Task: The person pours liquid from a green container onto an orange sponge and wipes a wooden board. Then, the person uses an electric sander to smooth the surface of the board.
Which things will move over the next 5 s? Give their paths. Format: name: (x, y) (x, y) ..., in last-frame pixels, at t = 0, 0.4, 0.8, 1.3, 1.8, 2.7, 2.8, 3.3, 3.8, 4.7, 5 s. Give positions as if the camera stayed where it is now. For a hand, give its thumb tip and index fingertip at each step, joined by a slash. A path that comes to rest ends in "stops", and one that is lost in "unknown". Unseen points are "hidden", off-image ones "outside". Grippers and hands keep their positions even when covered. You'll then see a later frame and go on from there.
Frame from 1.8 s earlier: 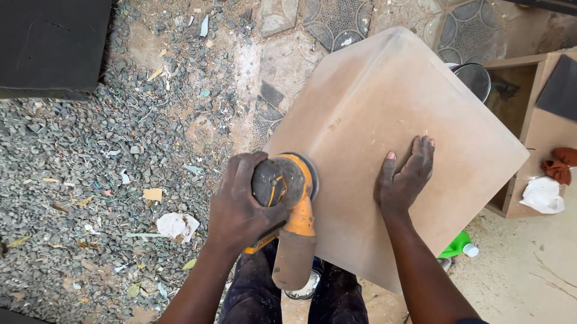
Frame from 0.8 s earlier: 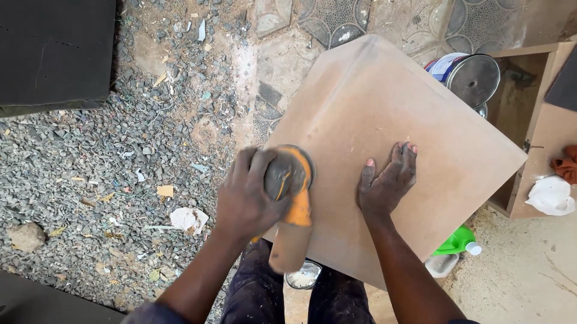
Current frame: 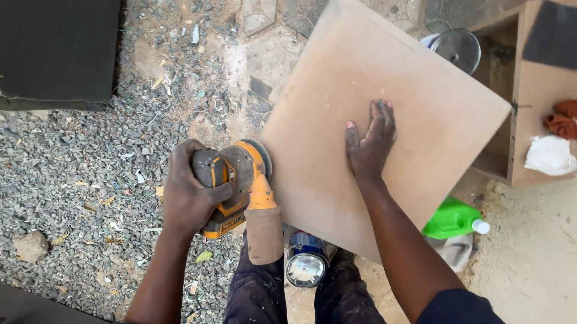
orange electric sander: (238, 182) (395, 255) outside (492, 323) (465, 311) (480, 287) (480, 283) (444, 268) (444, 267) (443, 248) (445, 246)
black and orange battery pack: (223, 225) (372, 305) outside outside outside (466, 313) (467, 309) (438, 298) (445, 301) (435, 275) (436, 274)
left hand: (227, 188)/(201, 149) (391, 269)/(380, 223) outside/(509, 298) outside (421, 222)/(412, 181) (439, 200)/(413, 153) (438, 200)/(413, 153) (448, 190)/(422, 134) (457, 198)/(436, 143) (449, 200)/(447, 142) (451, 204)/(449, 145)
right hand: (351, 123)/(373, 104) (455, 252)/(464, 234) outside/(515, 323) outside outside/(483, 302) (479, 303)/(495, 282) (478, 299)/(496, 280) (458, 288)/(456, 257) (459, 277)/(459, 246) (456, 258)/(460, 240) (458, 255)/(462, 238)

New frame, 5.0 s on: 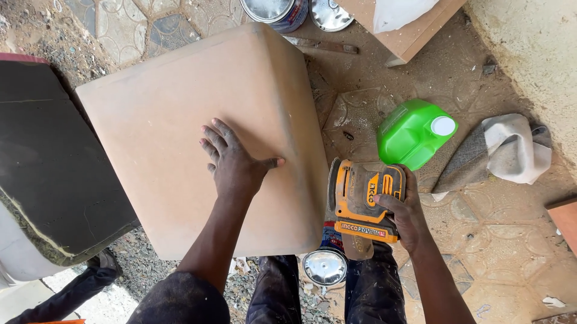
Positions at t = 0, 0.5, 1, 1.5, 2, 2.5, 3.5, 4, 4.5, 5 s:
orange electric sander: (365, 191) (365, 194) (370, 201) (373, 201) (373, 199) (373, 194) (375, 240) (354, 265) (329, 210) (341, 227)
black and orange battery pack: (366, 230) (364, 232) (368, 238) (370, 238) (369, 233) (368, 230) (377, 285) (347, 308) (332, 252) (339, 269)
left hand: (282, 163)/(215, 122) (283, 161)/(213, 128) (285, 174)/(220, 132) (280, 174)/(267, 114) (286, 170)/(230, 110) (290, 174)/(231, 119) (301, 226)/(262, 177) (288, 219)/(266, 178) (279, 214)/(266, 179) (277, 214)/(266, 179)
right hand: (376, 196)/(397, 164) (375, 198)/(397, 169) (378, 206)/(402, 178) (380, 205)/(406, 177) (379, 201)/(406, 173) (379, 198)/(406, 173) (379, 252)/(417, 209) (358, 284)/(393, 252) (338, 221)/(364, 183) (345, 242)/(379, 209)

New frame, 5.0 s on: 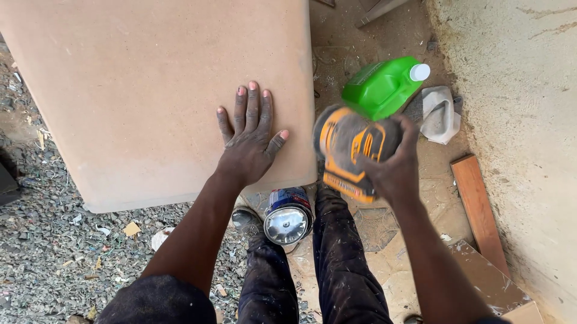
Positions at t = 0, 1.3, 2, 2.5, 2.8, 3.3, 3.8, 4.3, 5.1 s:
orange electric sander: (353, 144) (355, 198) (392, 171) (408, 150) (406, 140) (399, 135) (364, 121) outside (370, 138)
black and orange battery pack: (350, 187) (353, 236) (381, 209) (403, 187) (400, 179) (392, 174) (370, 159) (360, 32) (382, 179)
left hand: (287, 129)/(267, 93) (296, 144)/(269, 95) (315, 47)/(310, 1) (322, 220)/(321, 202) (316, 118)/(312, 89) (325, 81)/(310, 36) (290, 13)/outside (288, 1)/outside (298, 7)/outside
right hand: (358, 158)/(397, 119) (361, 205)/(384, 173) (393, 186)/(424, 163) (412, 165)/(442, 139) (407, 160)/(436, 130) (402, 151)/(427, 125) (379, 128)/(389, 97) outside (379, 148)/(388, 122)

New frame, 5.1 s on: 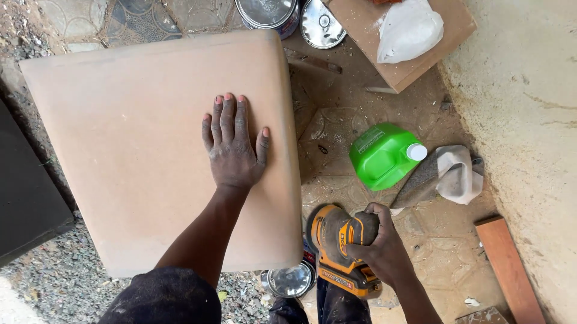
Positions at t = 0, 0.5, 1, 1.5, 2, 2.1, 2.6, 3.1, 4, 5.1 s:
orange electric sander: (341, 234) (372, 242) (372, 304) outside outside (463, 322) (545, 279) (483, 200) (531, 176) (514, 137)
black and orange battery pack: (348, 281) (360, 284) outside outside outside outside outside (506, 226) (533, 206) outside
left hand: (264, 129)/(240, 98) (283, 173)/(249, 149) (326, 286)/(313, 259) outside outside/(420, 314) (428, 317)/(425, 298) outside/(511, 266) (489, 229)/(469, 210) (490, 207)/(517, 166) (518, 161)/(539, 143)
right hand: (346, 250)/(363, 216) (377, 256)/(415, 232) outside/(417, 294) outside outside outside/(508, 319) (576, 283)/(540, 257) (519, 183)/(493, 180) (506, 219)/(532, 174) outside

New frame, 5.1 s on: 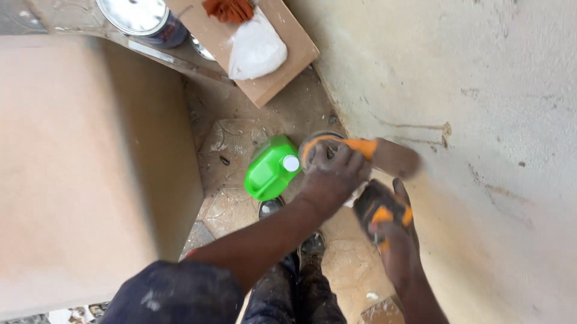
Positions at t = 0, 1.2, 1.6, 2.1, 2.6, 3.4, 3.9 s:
orange electric sander: (347, 155) (294, 113) (290, 117) stops
black and orange battery pack: (382, 210) (330, 143) (301, 49) (291, 67) stops
grey and white cloth: (342, 173) (342, 173) (342, 173) (342, 184) (357, 189) (308, 245) (297, 271)
left hand: (351, 175)/(363, 160) (302, 129)/(305, 122) (304, 159)/(300, 151) (332, 234)/(337, 235) (322, 260)/(321, 258) (242, 321)/(241, 313) outside
right hand: (376, 227)/(397, 180) (352, 141)/(343, 138) (308, 56)/(315, 53) (345, 183)/(345, 185) (376, 212)/(378, 199) (320, 313)/(317, 313) (278, 320)/(276, 312)

